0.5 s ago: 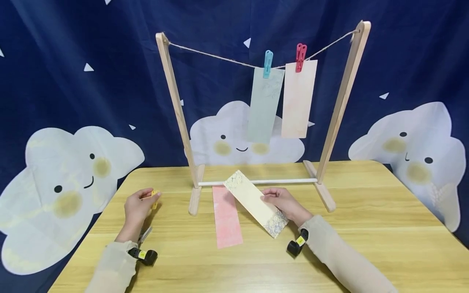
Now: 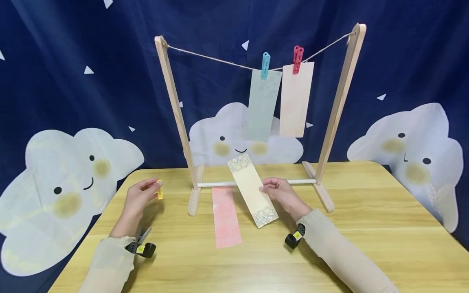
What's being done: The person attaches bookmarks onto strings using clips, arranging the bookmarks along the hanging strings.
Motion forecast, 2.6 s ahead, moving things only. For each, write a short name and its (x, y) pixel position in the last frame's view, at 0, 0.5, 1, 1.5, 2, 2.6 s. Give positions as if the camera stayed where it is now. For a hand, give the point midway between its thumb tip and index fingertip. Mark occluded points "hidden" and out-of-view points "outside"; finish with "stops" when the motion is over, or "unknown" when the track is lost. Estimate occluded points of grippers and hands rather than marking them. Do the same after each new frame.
cream bookmark with patterned ends: (253, 190) (247, 182) (241, 163) (236, 141) (235, 123) (237, 114)
yellow clothespin: (160, 190) (178, 168) (195, 142) (204, 111) (218, 79) (231, 51)
left hand: (156, 181) (177, 159) (193, 134) (204, 101) (218, 66) (230, 37)
right hand: (259, 188) (254, 181) (250, 163) (245, 143) (244, 126) (246, 117)

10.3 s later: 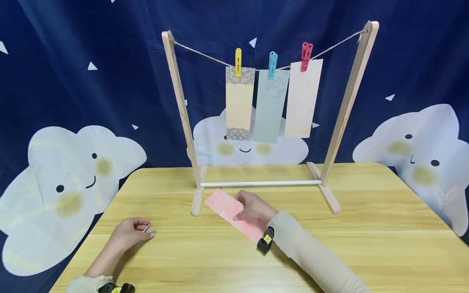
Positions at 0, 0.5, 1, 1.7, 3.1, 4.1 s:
pink bookmark: (236, 216) (237, 217) (239, 213) (238, 188) (215, 129) (213, 111)
gray clothespin: (149, 230) (148, 228) (151, 221) (162, 208) (188, 97) (206, 44)
left hand: (150, 230) (150, 224) (149, 215) (160, 204) (185, 86) (204, 28)
right hand: (234, 212) (235, 208) (237, 202) (243, 180) (226, 128) (223, 111)

